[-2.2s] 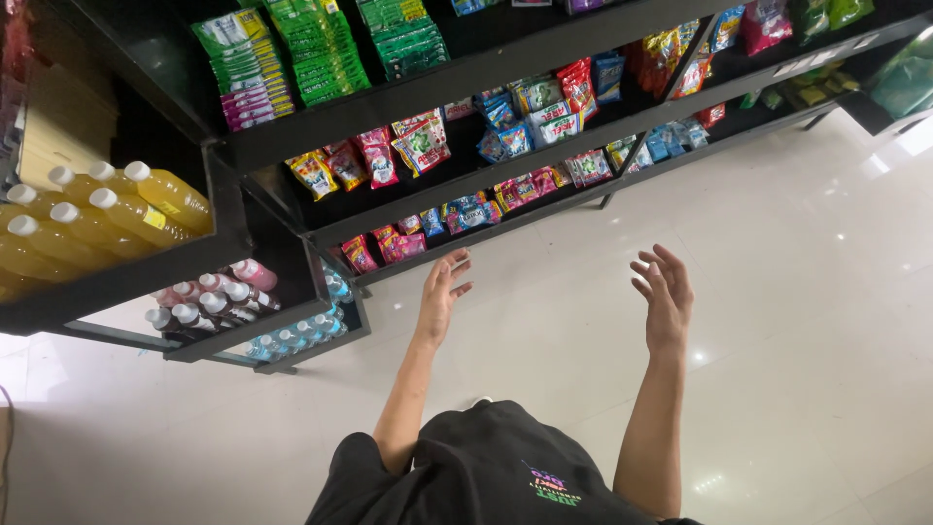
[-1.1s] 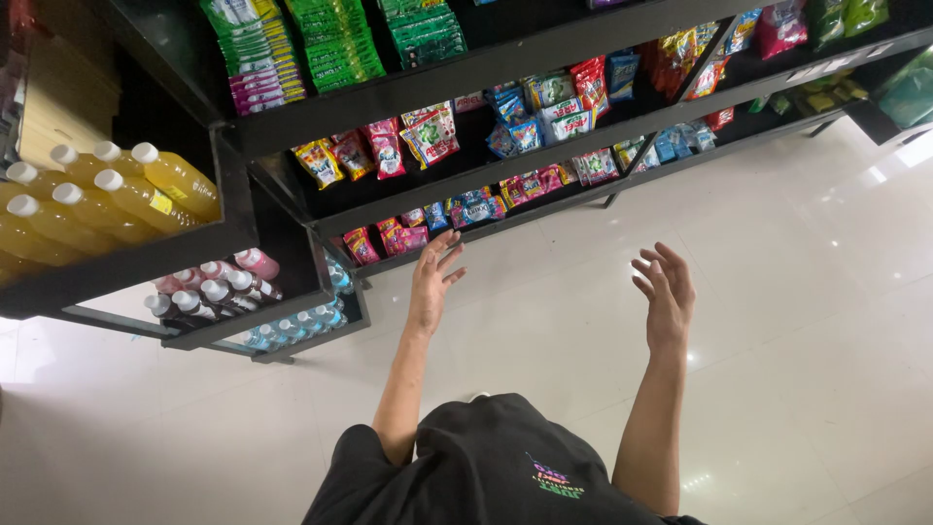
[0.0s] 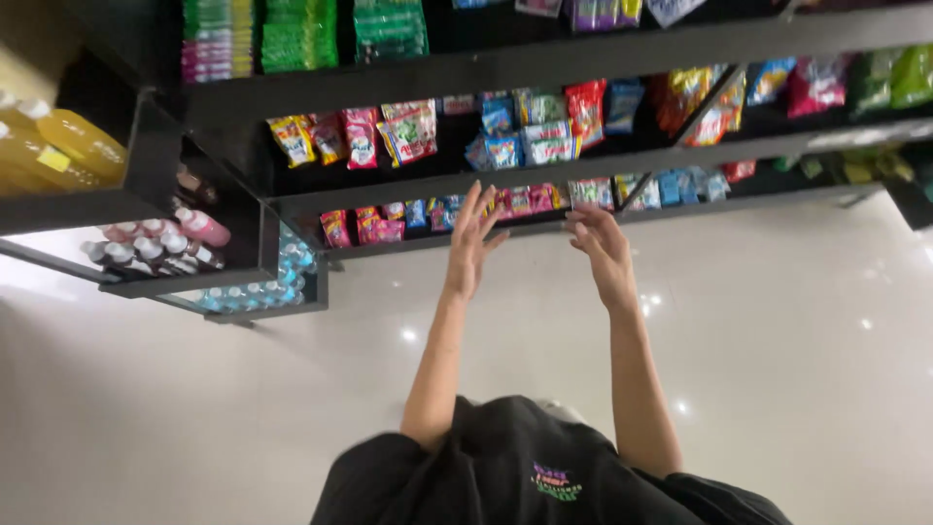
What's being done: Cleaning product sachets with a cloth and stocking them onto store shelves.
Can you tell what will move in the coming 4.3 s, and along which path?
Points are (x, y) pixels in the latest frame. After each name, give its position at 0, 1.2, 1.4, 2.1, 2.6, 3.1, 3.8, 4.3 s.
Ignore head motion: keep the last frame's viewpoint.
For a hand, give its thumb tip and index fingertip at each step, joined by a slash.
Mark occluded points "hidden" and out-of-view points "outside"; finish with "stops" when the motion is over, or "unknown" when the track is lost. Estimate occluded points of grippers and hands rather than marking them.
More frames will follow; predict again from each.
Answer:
stack of blue Palmolive sachets: outside outside outside outside outside outside (474, 1) (473, 52)
left hand: (474, 215)/(479, 180) (488, 178)/(492, 150) (463, 195)/(469, 177) (478, 131)/(466, 109) (483, 26)/outside (470, 6)/outside (463, 20)/outside (467, 62)/(464, 43)
right hand: (579, 223)/(578, 203) (589, 164)/(581, 146) (569, 162)/(562, 147) (519, 145)/(530, 105) (495, 28)/outside (483, 9)/outside (486, 20)/outside (489, 58)/(480, 35)

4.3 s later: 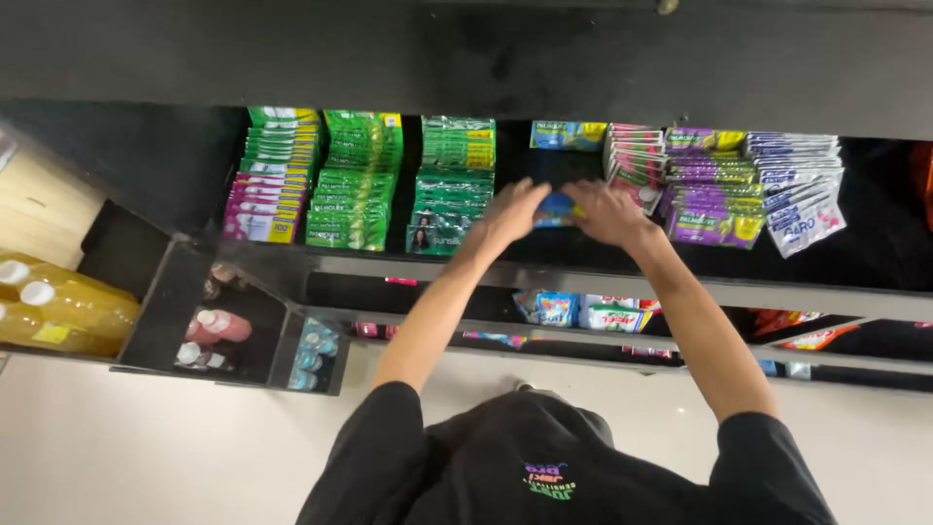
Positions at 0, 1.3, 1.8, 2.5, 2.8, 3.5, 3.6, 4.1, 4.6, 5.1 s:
stack of blue Palmolive sachets: (555, 209) outside outside outside outside outside outside outside outside outside
left hand: (546, 217)/(547, 192) outside outside outside outside outside outside outside outside outside
right hand: (575, 219)/(569, 189) outside outside outside outside outside outside outside outside outside

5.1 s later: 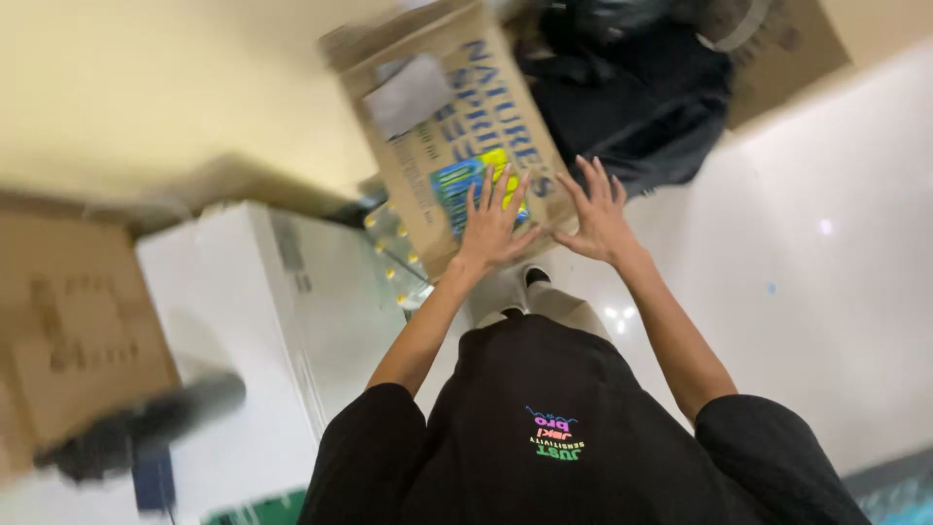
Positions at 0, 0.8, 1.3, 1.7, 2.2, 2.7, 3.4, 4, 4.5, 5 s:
left hand: (539, 230)/(528, 177) outside outside outside outside outside outside outside outside outside
right hand: (551, 237)/(560, 176) outside outside outside outside outside outside outside outside outside

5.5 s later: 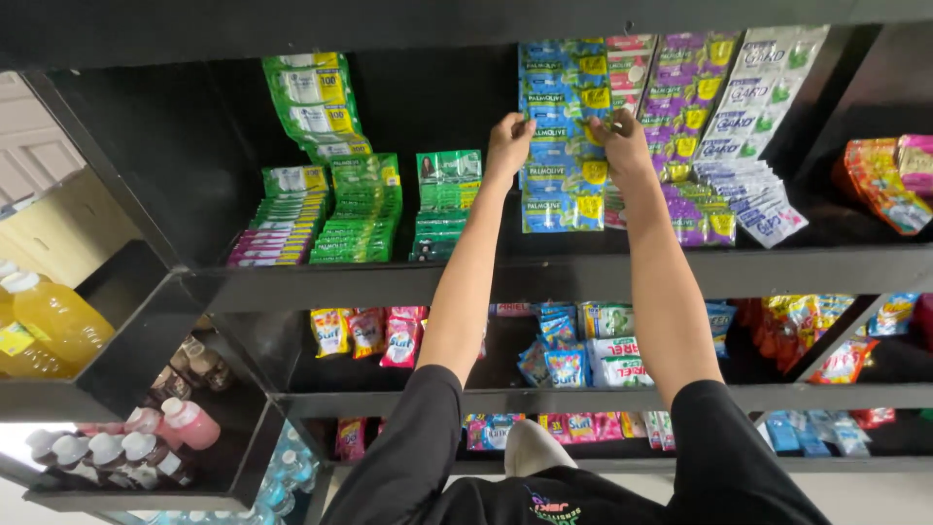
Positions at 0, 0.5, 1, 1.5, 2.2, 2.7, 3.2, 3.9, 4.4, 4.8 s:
long strip of blue Palmolive sachets: (563, 136) (559, 146) (554, 157) (562, 147) (560, 214) (540, 237) (505, 360) (500, 454) outside outside
left hand: (539, 124)/(529, 121) (533, 146)/(527, 147) (528, 170)/(523, 171) (529, 198)/(526, 203) (523, 274)/(519, 275) (504, 337)/(500, 335) (486, 424)/(483, 420) (508, 424)/(506, 406) outside outside
right hand: (593, 115)/(605, 121) (586, 135)/(600, 138) (590, 161)/(600, 169) (600, 193)/(608, 193) (603, 268)/(615, 273) (586, 330)/(598, 335) (559, 415)/(571, 420) outside/(565, 514) outside outside

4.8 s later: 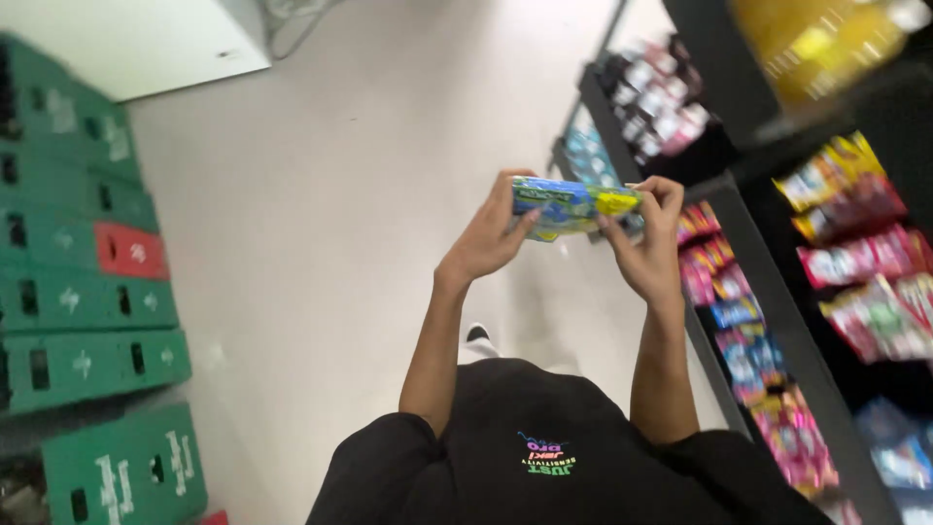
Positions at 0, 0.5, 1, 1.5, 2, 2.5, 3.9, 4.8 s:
long strip of blue Palmolive sachets: (574, 206) outside outside outside outside outside outside outside
left hand: (544, 213)/(542, 189) (360, 38)/(321, 20) outside outside outside outside outside outside
right hand: (595, 220)/(618, 203) (439, 80)/(468, 31) outside outside outside outside outside outside

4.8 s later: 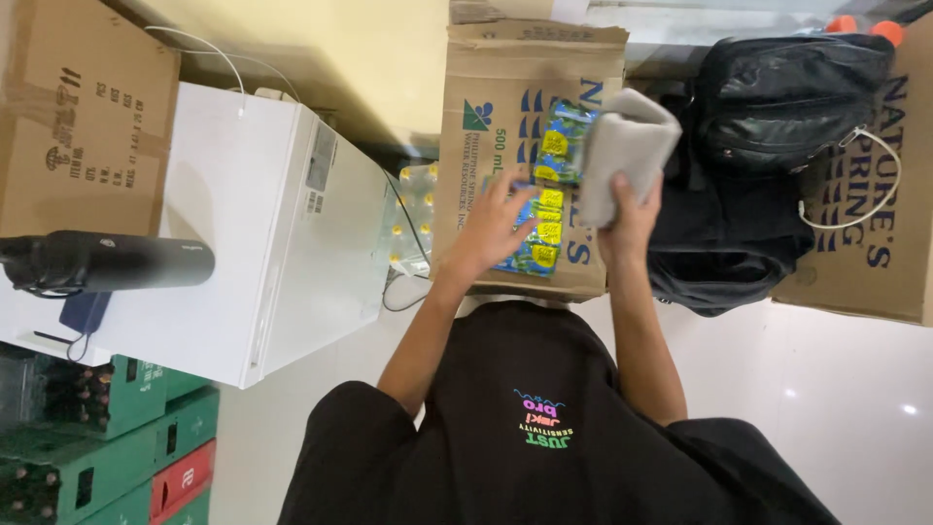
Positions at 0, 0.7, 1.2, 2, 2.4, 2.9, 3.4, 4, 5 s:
grey cleaning cloth: (624, 153) (585, 219) (514, 227) (555, 181) (573, 150) (557, 136) (634, 173) (578, 184) (592, 197)
single blue Palmolive sachet: (545, 182) (521, 205) (496, 177) (526, 207) (541, 221) (521, 224) (493, 111) (485, 125) (485, 125)
left hand: (539, 226)/(544, 196) (529, 162)/(544, 147) (475, 147)/(514, 133) (528, 142)/(538, 118) (531, 178)/(557, 177) (519, 192)/(532, 183) (508, 131)/(510, 96) (556, 194)/(556, 170) (568, 187)/(570, 166)
right hand: (617, 174)/(646, 153) (565, 234)/(614, 191) (502, 216)/(524, 197) (552, 186)/(581, 159) (557, 151)/(586, 146) (542, 126)/(570, 116) (627, 155)/(647, 152) (565, 187)/(599, 167) (572, 214)/(621, 154)

